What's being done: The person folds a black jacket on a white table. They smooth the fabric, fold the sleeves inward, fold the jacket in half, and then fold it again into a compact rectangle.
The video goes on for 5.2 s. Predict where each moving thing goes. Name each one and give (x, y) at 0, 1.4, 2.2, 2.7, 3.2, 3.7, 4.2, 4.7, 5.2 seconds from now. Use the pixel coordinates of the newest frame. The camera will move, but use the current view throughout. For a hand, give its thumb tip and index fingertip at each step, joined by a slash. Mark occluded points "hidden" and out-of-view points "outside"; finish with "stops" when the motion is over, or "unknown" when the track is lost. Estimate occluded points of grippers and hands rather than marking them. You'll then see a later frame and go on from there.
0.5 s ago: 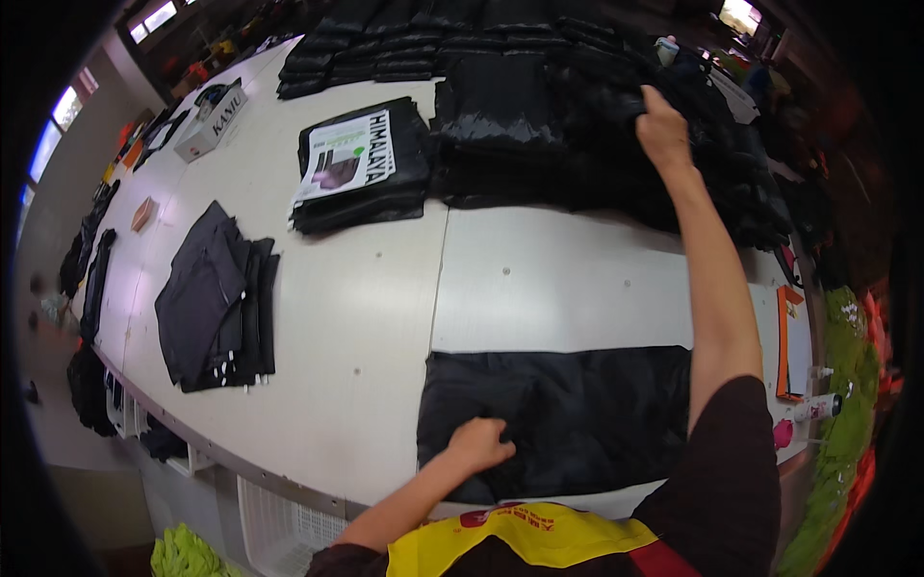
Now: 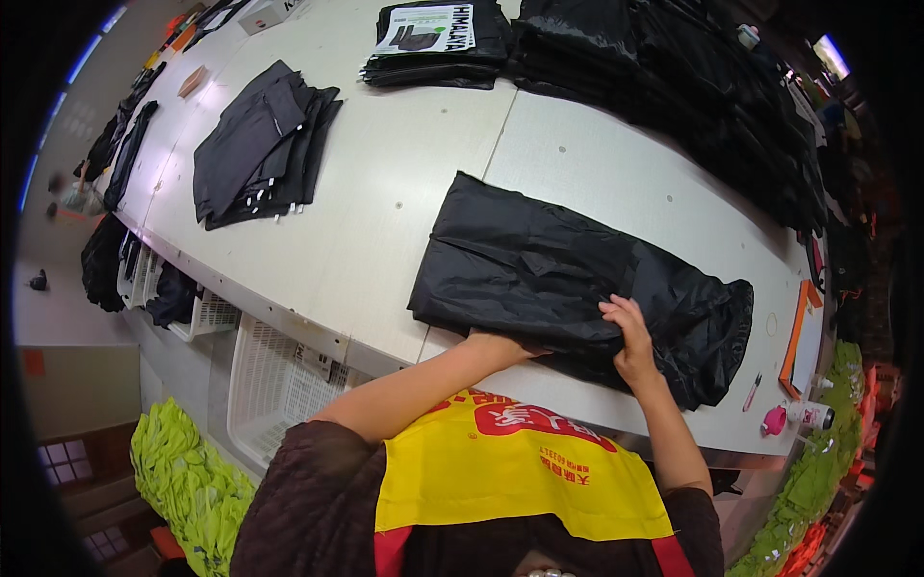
black jacket: (577, 288) (526, 271) (491, 265) (503, 287) (500, 292) (527, 292) (623, 345) (677, 359) (665, 345)
dark zippered fabric pouch: (248, 136) (248, 136) (248, 136) (248, 136) (248, 136) (248, 136) (254, 143) (398, 189) (522, 262)
left hand: (554, 348)/(547, 299) (548, 305)/(544, 250) (515, 321)/(537, 264) (537, 357)/(550, 303) (450, 314)/(473, 307) (516, 317)/(515, 307) (310, 126)/(305, 116) (446, 265)/(448, 258) (520, 322)/(525, 310)
right hand: (630, 336)/(614, 315) (535, 264)/(545, 245) (559, 361)/(551, 349) (539, 270)/(575, 238) (533, 283)/(563, 266) (500, 327)/(549, 254) (621, 350)/(649, 314) (690, 355)/(690, 347) (672, 343)/(682, 318)

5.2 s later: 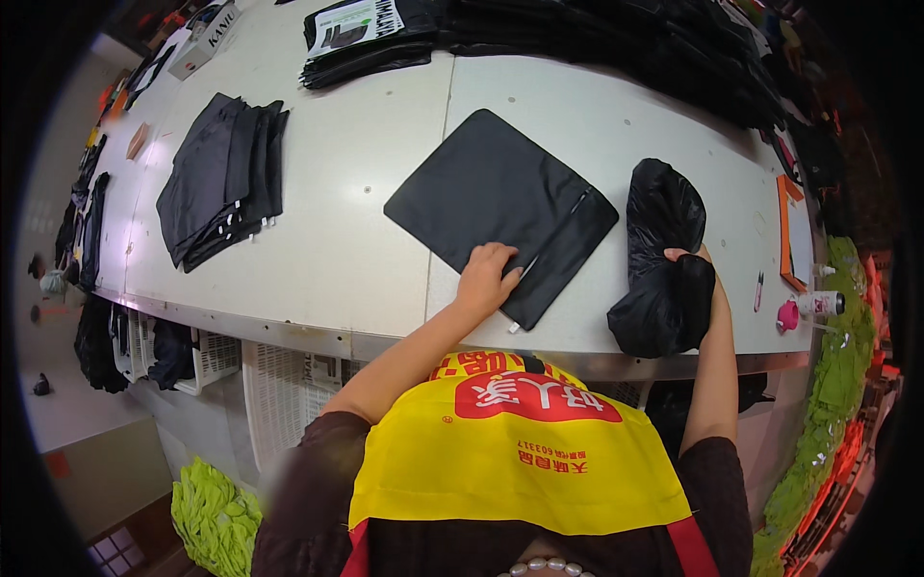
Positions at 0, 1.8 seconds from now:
black jacket: (663, 260) (589, 289)
dark zippered fabric pouch: (501, 213) (533, 149)
left hand: (515, 272)/(517, 259) (503, 230)/(495, 223)
right hand: (670, 254)/(672, 230) (599, 295)/(600, 256)

